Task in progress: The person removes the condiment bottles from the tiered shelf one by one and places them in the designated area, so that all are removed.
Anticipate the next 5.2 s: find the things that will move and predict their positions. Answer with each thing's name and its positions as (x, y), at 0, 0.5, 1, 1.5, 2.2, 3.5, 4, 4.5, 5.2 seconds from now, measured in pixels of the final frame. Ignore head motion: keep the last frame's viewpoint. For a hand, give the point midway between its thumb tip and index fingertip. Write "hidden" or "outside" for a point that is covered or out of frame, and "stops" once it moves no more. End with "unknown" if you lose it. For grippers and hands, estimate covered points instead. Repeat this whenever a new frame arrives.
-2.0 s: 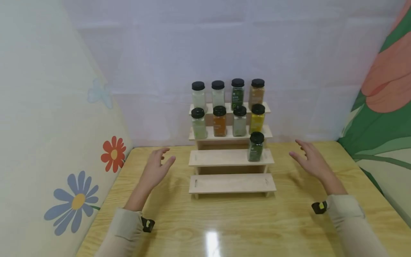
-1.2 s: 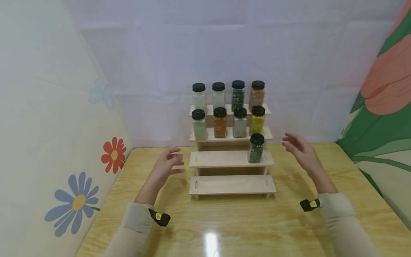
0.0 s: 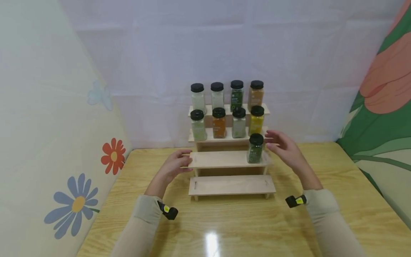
dark green herb jar with black lid: (255, 148) (255, 148) (255, 149) (255, 149) (258, 148) (286, 145) (285, 147) (282, 150) (280, 154)
right hand: (252, 138) (248, 139) (242, 141) (241, 143) (243, 142) (272, 139) (272, 140) (269, 144) (266, 148)

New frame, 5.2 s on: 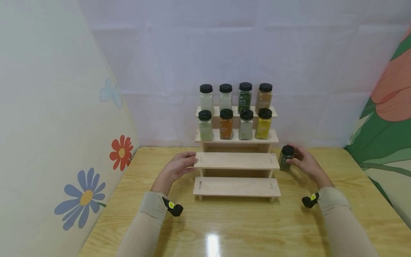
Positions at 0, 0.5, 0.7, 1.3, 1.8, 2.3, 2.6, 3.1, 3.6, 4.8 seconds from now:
yellow spice jar with black lid: (264, 124) (264, 124) (264, 124) (264, 124) (264, 124) (264, 124) (264, 124) (263, 123) (263, 124) (291, 128)
right hand: (272, 151) (272, 152) (274, 148) (274, 127) (265, 118) (257, 116) (253, 116) (250, 116) (248, 115) (276, 120)

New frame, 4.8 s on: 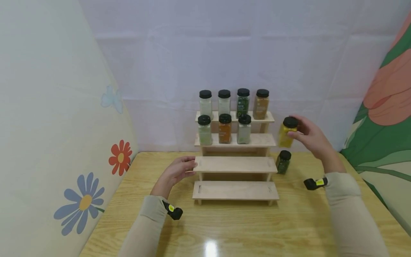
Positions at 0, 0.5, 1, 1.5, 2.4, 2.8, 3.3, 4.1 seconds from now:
yellow spice jar with black lid: (288, 132) (298, 136) (305, 143) (305, 151) (300, 158) (298, 160) stops
right hand: (273, 124) (284, 129) (290, 136) (291, 142) (285, 150) (284, 153) stops

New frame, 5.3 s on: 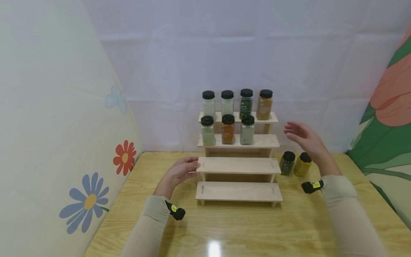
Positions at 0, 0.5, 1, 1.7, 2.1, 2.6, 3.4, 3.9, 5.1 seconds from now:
gray spice jar with black lid: (247, 130) (247, 130) (247, 130) (247, 130) (247, 130) (247, 130) (248, 129) (260, 128) (302, 131)
right hand: (272, 128) (263, 124) (251, 122) (240, 121) (236, 121) (234, 122) (235, 121) (247, 120) (289, 124)

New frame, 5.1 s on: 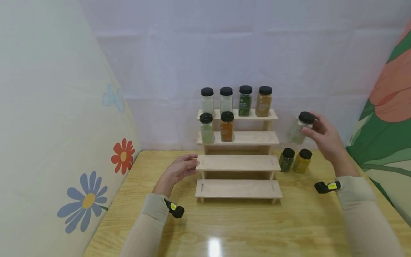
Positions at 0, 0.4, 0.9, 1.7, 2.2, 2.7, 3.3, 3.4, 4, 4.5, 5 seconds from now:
gray spice jar with black lid: (301, 128) (311, 132) (320, 137) (330, 146) (330, 154) (328, 158) (324, 162) (324, 162) (321, 163) stops
right hand: (288, 121) (298, 125) (308, 130) (318, 139) (318, 146) (315, 150) (310, 155) (309, 156) (305, 156) (304, 156) (309, 149)

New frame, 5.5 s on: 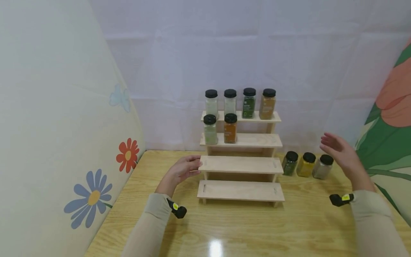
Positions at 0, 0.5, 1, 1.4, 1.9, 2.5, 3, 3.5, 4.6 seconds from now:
right hand: (307, 138) (292, 131) (278, 126) (268, 125) (256, 124) (247, 123) (239, 122) (230, 121) (219, 121)

